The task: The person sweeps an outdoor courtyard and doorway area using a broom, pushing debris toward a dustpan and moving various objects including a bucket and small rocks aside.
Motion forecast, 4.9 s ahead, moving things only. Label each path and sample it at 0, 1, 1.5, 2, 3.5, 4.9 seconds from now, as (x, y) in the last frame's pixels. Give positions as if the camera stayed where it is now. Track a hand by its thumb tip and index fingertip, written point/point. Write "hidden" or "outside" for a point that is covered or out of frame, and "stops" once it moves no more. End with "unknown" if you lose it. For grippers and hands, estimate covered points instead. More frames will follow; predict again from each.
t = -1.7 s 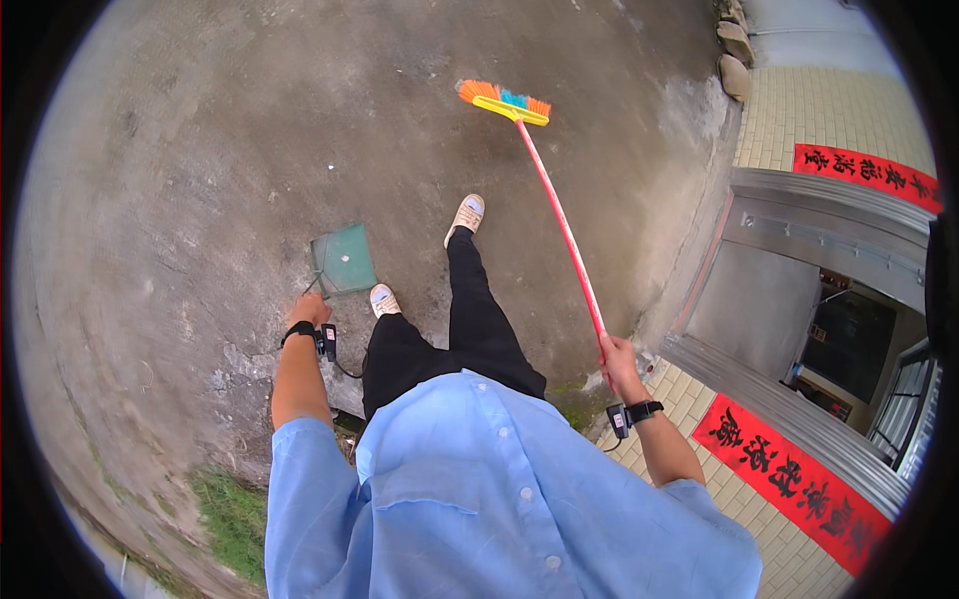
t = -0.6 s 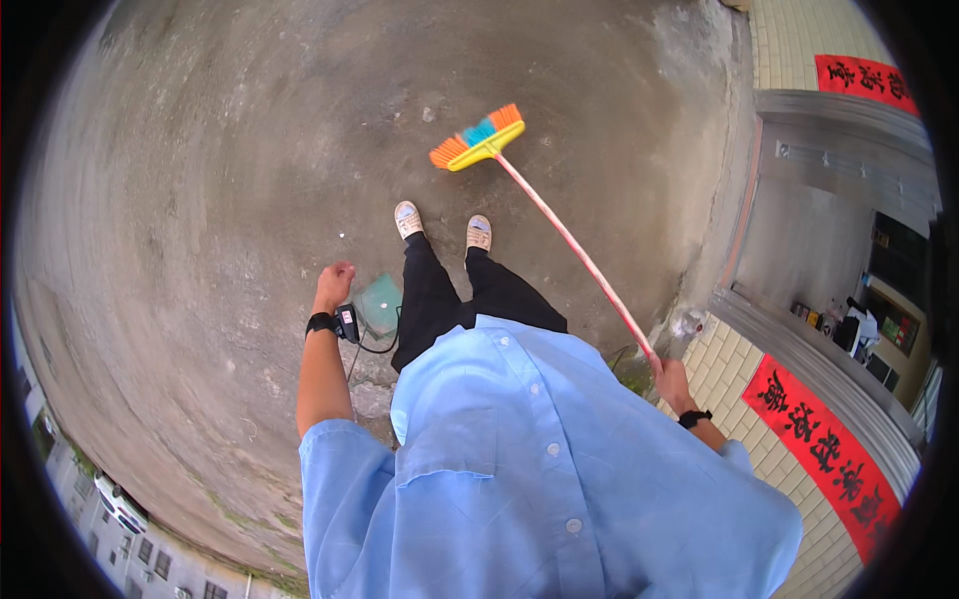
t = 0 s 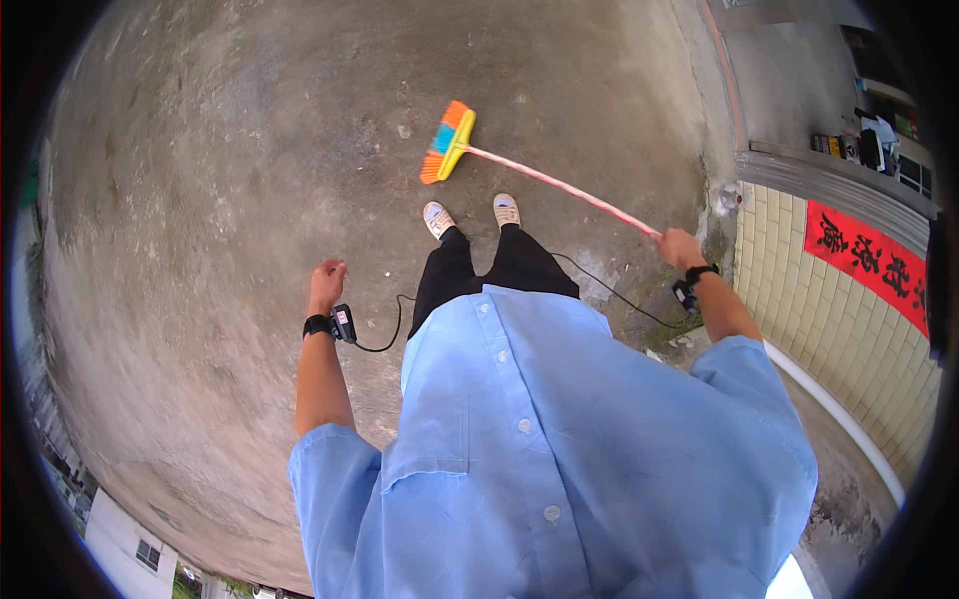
broom with red handle and orange bristles: (527, 171) (473, 76) (667, 145) outside outside hidden
left hand: (342, 262)/(343, 261) (342, 171)/(341, 174) (356, 106)/(354, 115) outside/(358, 7) outside unknown
right hand: (653, 236)/(668, 245) (565, 139)/(569, 147) (752, 249)/(759, 269) (600, 9)/(610, 27) outside unknown

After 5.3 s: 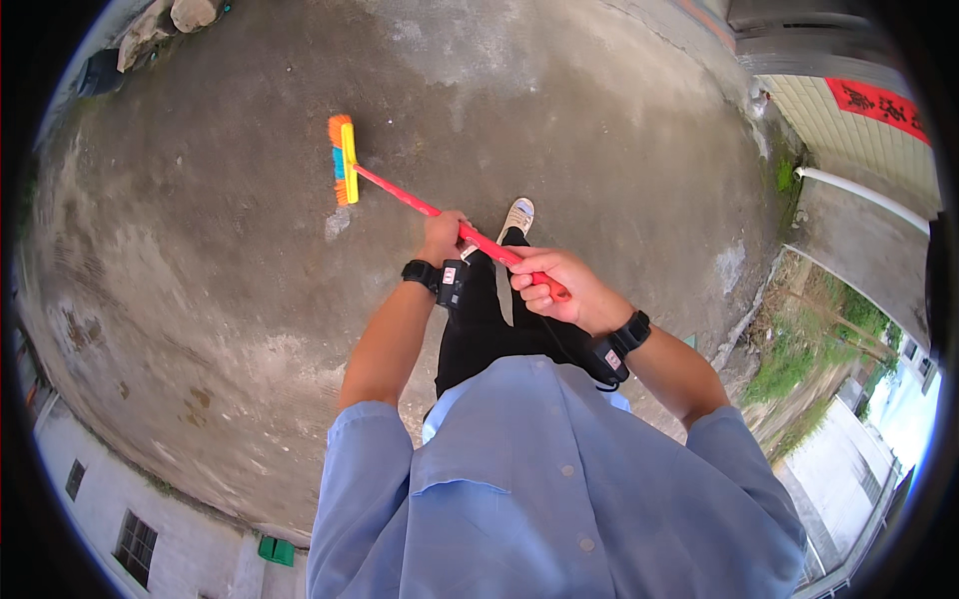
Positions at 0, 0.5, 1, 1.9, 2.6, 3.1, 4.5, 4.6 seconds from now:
broom with red handle and orange bristles: (408, 198) (525, 145) (413, 44) (204, 27) hidden hidden hidden hidden
left hand: (467, 216)/(467, 219) (586, 213)/(583, 221) (471, 92)/(467, 97) (272, 11)/(275, 16) (118, 39)/(118, 40) unknown
right hand: (523, 271)/(516, 261) (632, 315)/(619, 284) (519, 65)/(521, 63) (226, 4)/(230, 2) unknown

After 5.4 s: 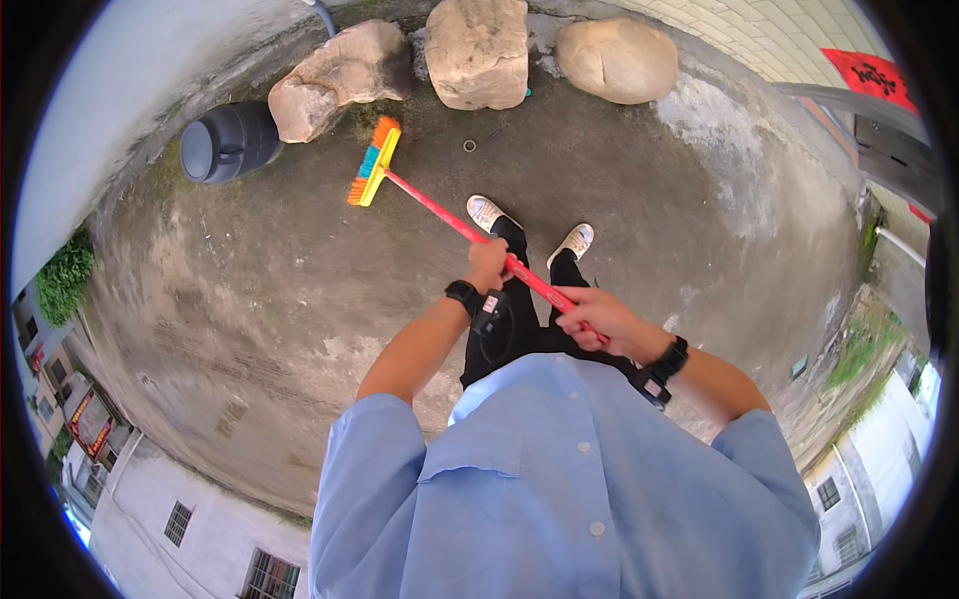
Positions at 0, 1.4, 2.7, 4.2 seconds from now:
broom with red handle and orange bristles: (447, 217) (390, 272) (651, 328) (650, 298)
left hand: (504, 244)/(506, 246) (417, 273)/(421, 279) (663, 365)/(659, 367) (660, 361)/(654, 362)
right hand: (564, 323)/(551, 303) (452, 335)/(446, 327) (678, 452)/(676, 420) (666, 448)/(667, 415)

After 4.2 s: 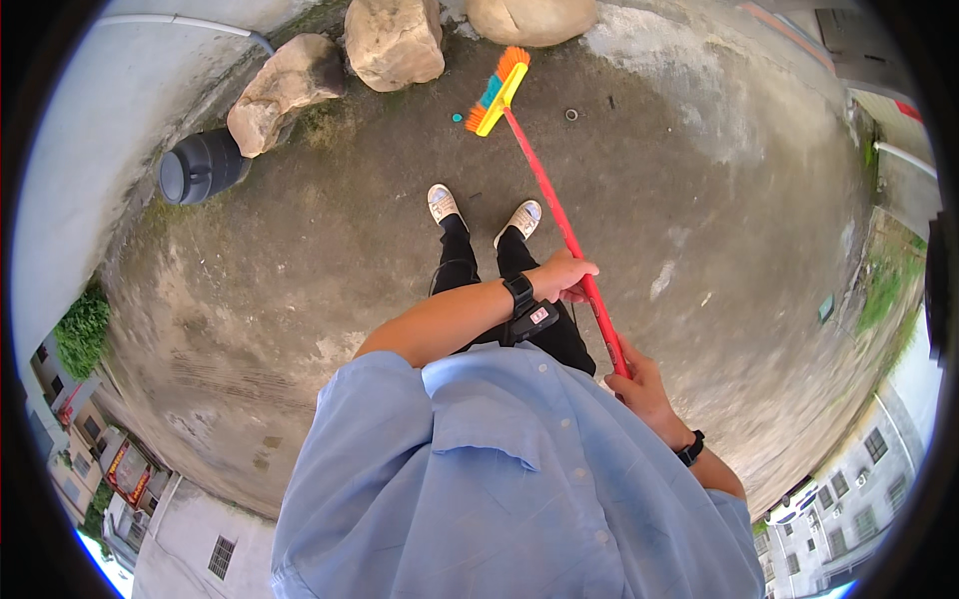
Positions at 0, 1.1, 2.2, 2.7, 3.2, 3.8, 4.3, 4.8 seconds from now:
broom with red handle and orange bristles: (544, 183) (477, 292) (572, 237) (738, 197) (742, 213) (783, 205) (731, 220) (711, 302)
small dark ring-shaped cap: (571, 114) (571, 114) (571, 114) (752, 141) (724, 308) stops
left hand: (598, 270)/(592, 274) (526, 315)/(525, 324) (597, 262)/(592, 269) (759, 263)/(757, 276) (754, 254)/(753, 261) (649, 235)/(645, 235) (503, 333)/(510, 331) (452, 367)/(456, 363)
right hand: (614, 381)/(610, 334) (569, 401)/(555, 370) (649, 343)/(637, 312) (811, 335)/(798, 306) (818, 300)/(807, 276) (796, 299)/(788, 300) (733, 303)/(726, 307) (708, 361)/(703, 355)

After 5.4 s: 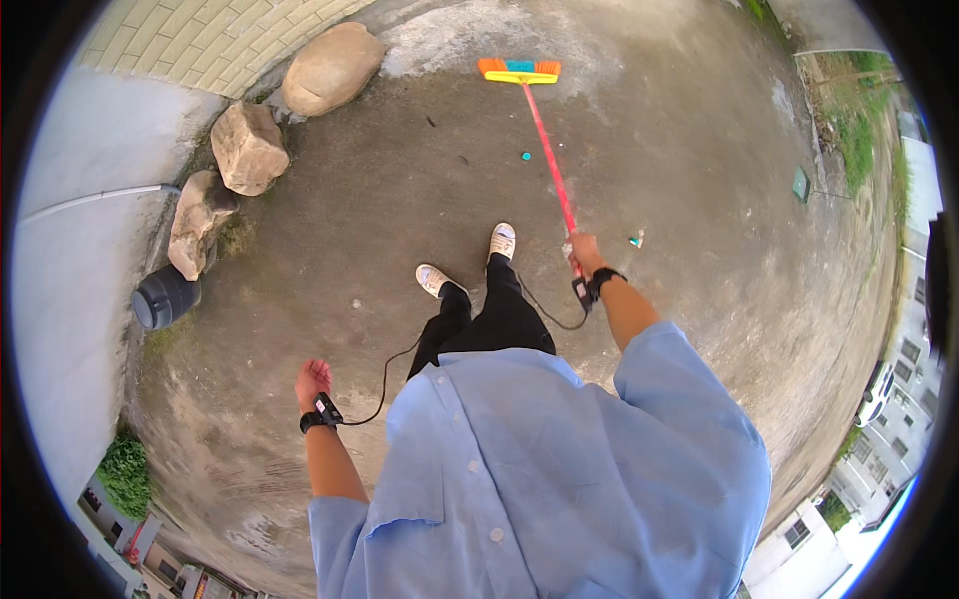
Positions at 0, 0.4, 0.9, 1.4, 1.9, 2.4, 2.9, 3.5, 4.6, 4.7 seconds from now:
broom with red handle and orange bristles: (548, 153) (553, 200) (488, 131) (600, 229) (688, 292) (624, 271) (653, 209) (588, 212) (778, 210) (795, 199)
left hand: (305, 358)/(312, 354) (337, 296)/(342, 294) (334, 335)/(339, 335) (358, 274)/(362, 274) (365, 228)/(366, 229) (369, 242)/(370, 242) (363, 237)/(364, 237) (326, 249)/(332, 247) (628, 82)/(628, 86) (657, 66)/(656, 71)
right hand: (571, 229)/(566, 241) (625, 330)/(624, 349) (572, 185)/(584, 201) (668, 358)/(664, 379) (651, 347)/(656, 354) (614, 365)/(627, 368) (654, 313)/(663, 314) (614, 356)/(617, 357) (769, 289)/(770, 291) (781, 262)/(781, 264)

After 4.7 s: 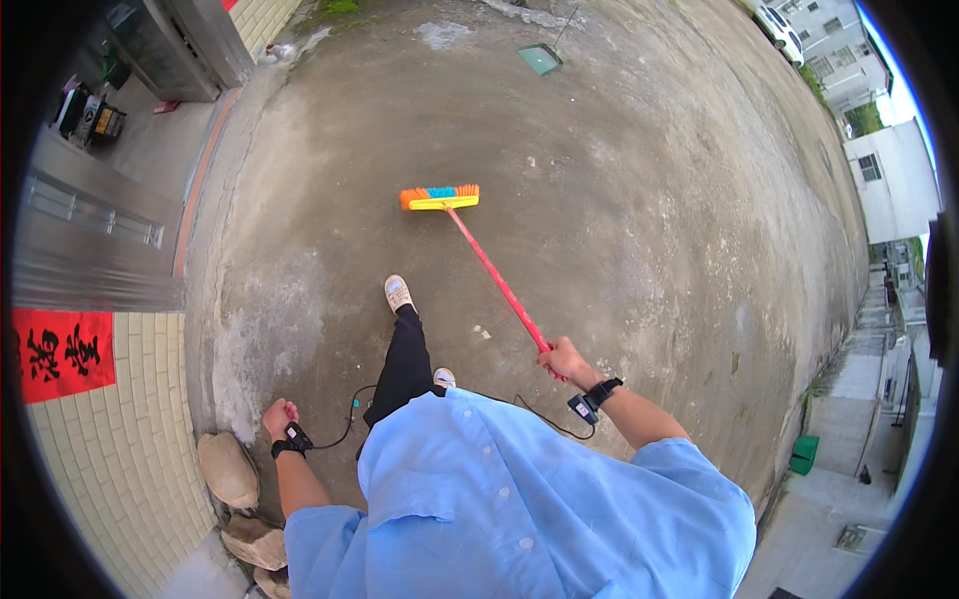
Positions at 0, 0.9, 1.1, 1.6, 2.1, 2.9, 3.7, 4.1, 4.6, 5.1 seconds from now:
broom with red handle and orange bristles: (484, 259) (598, 66) (611, 37) (597, 15) (607, 24) (624, 31) outside outside outside outside
green long-handled dustpan: (539, 58) (539, 58) (539, 58) (539, 58) (539, 58) (539, 58) outside outside outside outside
left hand: (281, 399)/(285, 401) (386, 33)/(386, 37) (412, 5)/(411, 9) outside outside outside outside outside outside outside
right hand: (539, 359)/(542, 360) (586, 107)/(587, 108) (609, 66)/(610, 68) (597, 32)/(598, 33) (623, 34)/(625, 38) (635, 19)/(640, 21) outside outside outside outside

